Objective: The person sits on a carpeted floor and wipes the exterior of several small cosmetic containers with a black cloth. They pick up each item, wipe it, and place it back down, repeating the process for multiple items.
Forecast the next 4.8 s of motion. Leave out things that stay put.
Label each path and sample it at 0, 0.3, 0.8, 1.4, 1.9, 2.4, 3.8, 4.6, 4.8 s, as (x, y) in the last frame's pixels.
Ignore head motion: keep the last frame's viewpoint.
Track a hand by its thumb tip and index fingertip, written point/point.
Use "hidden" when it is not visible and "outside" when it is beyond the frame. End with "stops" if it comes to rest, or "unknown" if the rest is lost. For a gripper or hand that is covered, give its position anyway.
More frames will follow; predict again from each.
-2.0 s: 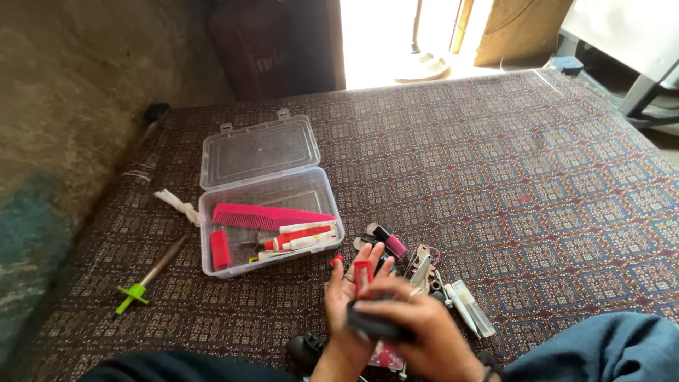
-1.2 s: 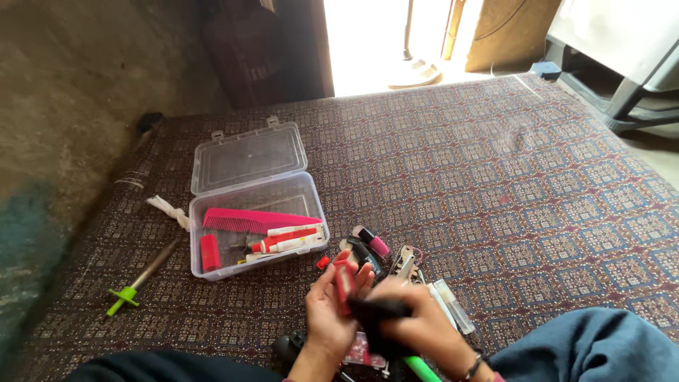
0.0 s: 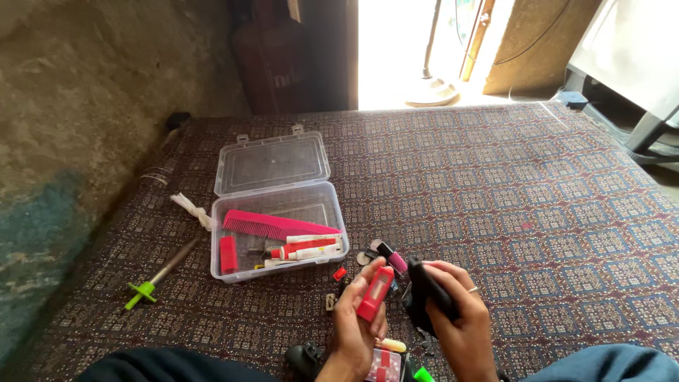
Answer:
red rectangular cosmetic container: (375, 293) (370, 315) (375, 295) (386, 281) (376, 282) (385, 306) (383, 327) (385, 325) (381, 329)
black cloth: (426, 295) (394, 306) (372, 330) (382, 310) (377, 316) (454, 284) (419, 293) (399, 292) (385, 296)
left hand: (359, 281)/(381, 264) (349, 278)/(383, 278) (343, 277)/(382, 277) (348, 271)/(386, 271) (344, 273)/(377, 265) (381, 278)/(402, 283) (400, 293)/(402, 274) (381, 287)/(394, 295) (384, 286)/(392, 296)
right hand: (430, 303)/(424, 270) (401, 320)/(389, 286) (394, 332)/(375, 307) (397, 320)/(374, 296) (387, 344)/(366, 304) (452, 280)/(457, 258) (441, 285)/(444, 258) (413, 301)/(406, 281) (403, 314)/(398, 292)

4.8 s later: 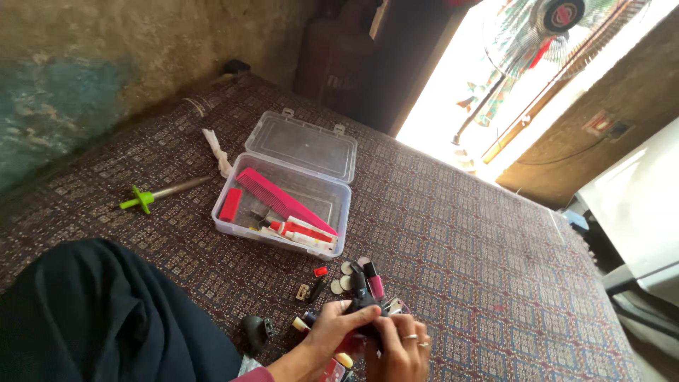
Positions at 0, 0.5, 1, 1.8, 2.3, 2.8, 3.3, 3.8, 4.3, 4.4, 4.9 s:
red rectangular cosmetic container: (351, 342) (359, 326) (334, 326) (335, 326) (349, 301) (347, 312) (338, 298) (341, 308) (338, 302) (337, 300) (345, 307)
black cloth: (366, 315) (390, 305) (352, 313) (353, 312) (342, 335) (376, 314) (345, 335) (377, 324) (357, 332) (355, 334) (358, 349)
left hand: (371, 305)/(373, 317) (381, 292)/(384, 291) (326, 267)/(357, 284) (336, 269)/(360, 282) (326, 266)/(353, 280) (337, 272)/(368, 280) (333, 269)/(357, 275) (337, 273)/(362, 281) (336, 269)/(359, 279) (335, 267)/(357, 277) (339, 270)/(369, 284)
right hand: (372, 339)/(378, 317) (400, 318)/(408, 294) (351, 336)/(357, 305) (353, 335)/(358, 300) (342, 354)/(340, 323) (379, 332)/(386, 296) (343, 349)/(349, 331) (391, 340)/(386, 309) (362, 347)/(357, 317) (364, 349)/(355, 321) (387, 362)/(366, 333)

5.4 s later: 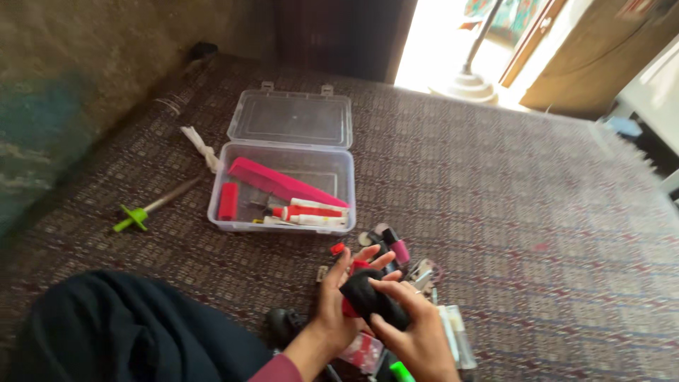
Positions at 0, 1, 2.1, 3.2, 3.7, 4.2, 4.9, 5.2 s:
red rectangular cosmetic container: (353, 289) (365, 286) (365, 291) hidden hidden (366, 310) (361, 267) (364, 310)
black cloth: (373, 299) (417, 305) (382, 340) (374, 291) (380, 295) (385, 283) (369, 298) (379, 286)
left hand: (343, 249)/(377, 248) (356, 252)/(380, 250) (345, 252)/(377, 247) (348, 250)/(380, 246) (355, 254)/(384, 250) (353, 258)/(389, 261) (341, 249)/(372, 247) (347, 255)/(378, 253)
right hand: (377, 316)/(377, 282) (420, 328)/(412, 283) (398, 351)/(368, 319) (384, 319)/(375, 276) (387, 319)/(377, 281) (395, 311)/(385, 267) (378, 324)/(367, 278) (385, 314)/(379, 266)

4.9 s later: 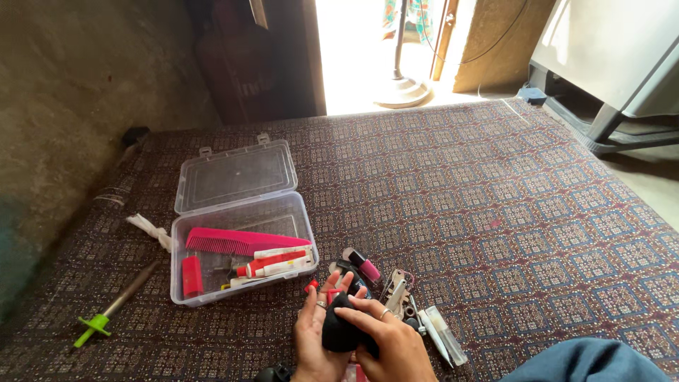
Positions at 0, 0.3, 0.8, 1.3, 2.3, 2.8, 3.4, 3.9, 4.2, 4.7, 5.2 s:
red rectangular cosmetic container: (333, 298) (348, 340) (333, 302) (340, 312) (337, 308) (345, 286) (339, 319) (336, 329) (339, 326) (334, 310) (355, 284)
black cloth: (347, 327) (353, 311) (350, 328) (359, 331) (371, 330) (359, 304) (366, 308) (361, 310) (360, 306) (354, 347) (355, 319)
left hand: (308, 288)/(338, 275) (316, 291)/(346, 278) (307, 288)/(339, 276) (316, 287)/(350, 278) (328, 299)/(336, 269) (324, 284)/(346, 267) (323, 284)/(349, 275) (314, 287)/(346, 282) (315, 287)/(347, 283) (299, 285)/(331, 274) (325, 282)/(350, 266)
right hand: (363, 349)/(339, 308) (367, 337)/(348, 292) (365, 345)/(343, 306) (374, 347)/(352, 310) (383, 346)/(358, 311) (372, 321)/(353, 286) (372, 324)/(364, 289) (368, 324)/(361, 290) (369, 322)/(358, 286) (353, 359)/(333, 326) (369, 330)/(352, 302)

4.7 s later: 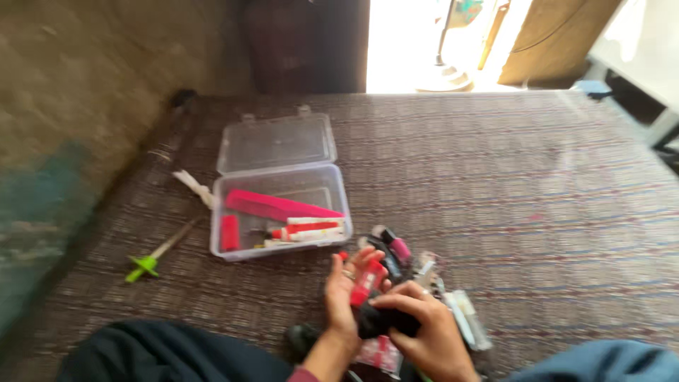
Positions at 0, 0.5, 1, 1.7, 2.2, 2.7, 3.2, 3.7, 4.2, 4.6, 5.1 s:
red rectangular cosmetic container: (367, 283) (390, 262) (386, 275) (379, 294) (368, 286) (374, 297) (380, 308) (387, 320) (404, 289) (381, 268) (376, 265)
black cloth: (386, 320) (389, 295) (384, 282) (405, 279) (386, 307) (400, 310) (396, 292) (410, 298) (425, 277) (416, 286) (410, 287)
left hand: (336, 255)/(367, 249) (361, 256)/(386, 243) (358, 253)/(382, 244) (362, 255)/(394, 253) (347, 258)/(379, 257) (382, 268)/(397, 265) (388, 267)/(395, 257) (396, 284)/(405, 269) (397, 278)/(397, 249) (383, 265)/(371, 240) (377, 262)/(369, 243)
right hand: (384, 331)/(367, 298) (401, 307)/(388, 277) (392, 300)/(378, 271) (413, 296)/(400, 267) (396, 321)/(378, 292) (403, 314)/(388, 285) (400, 307)/(388, 282) (413, 302)/(406, 279) (428, 284)/(425, 257) (419, 290)/(415, 264) (414, 303)/(399, 278)

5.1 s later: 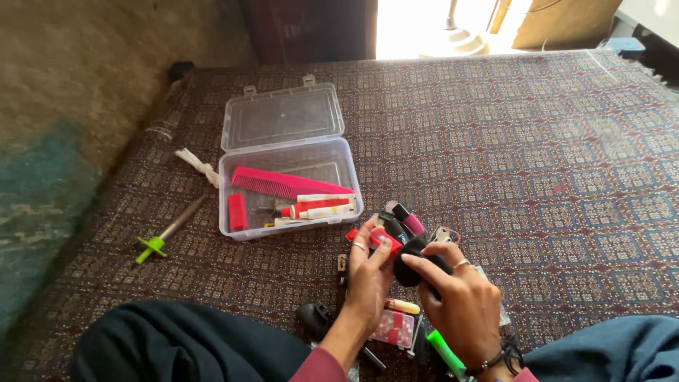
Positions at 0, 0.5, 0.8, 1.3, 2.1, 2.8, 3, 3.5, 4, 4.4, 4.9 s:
red rectangular cosmetic container: (384, 243) (390, 245) (387, 253) (394, 267) (386, 263) (396, 263) (398, 259) (394, 255) (404, 238) (406, 244) (417, 234)
black cloth: (420, 266) (437, 257) (419, 263) (452, 253) (416, 272) (434, 257) (461, 250) (419, 255) (396, 272) (451, 241) (416, 256)
left hand: (385, 240)/(377, 220) (382, 245)/(377, 222) (369, 238)/(397, 226) (372, 236)/(406, 247) (378, 239)/(386, 254) (389, 240)/(388, 258) (385, 240)/(386, 254) (387, 241)/(401, 235) (381, 242)/(396, 234) (386, 243)/(402, 234) (390, 244)/(406, 230)
right hand: (425, 282)/(409, 257) (440, 269)/(430, 246) (422, 280)/(413, 247) (453, 251)/(448, 224) (413, 277)/(422, 241) (426, 252)/(430, 238) (451, 246)/(458, 232) (414, 269)/(415, 238) (408, 276)/(401, 248) (452, 255)/(458, 219) (420, 269)/(415, 236)

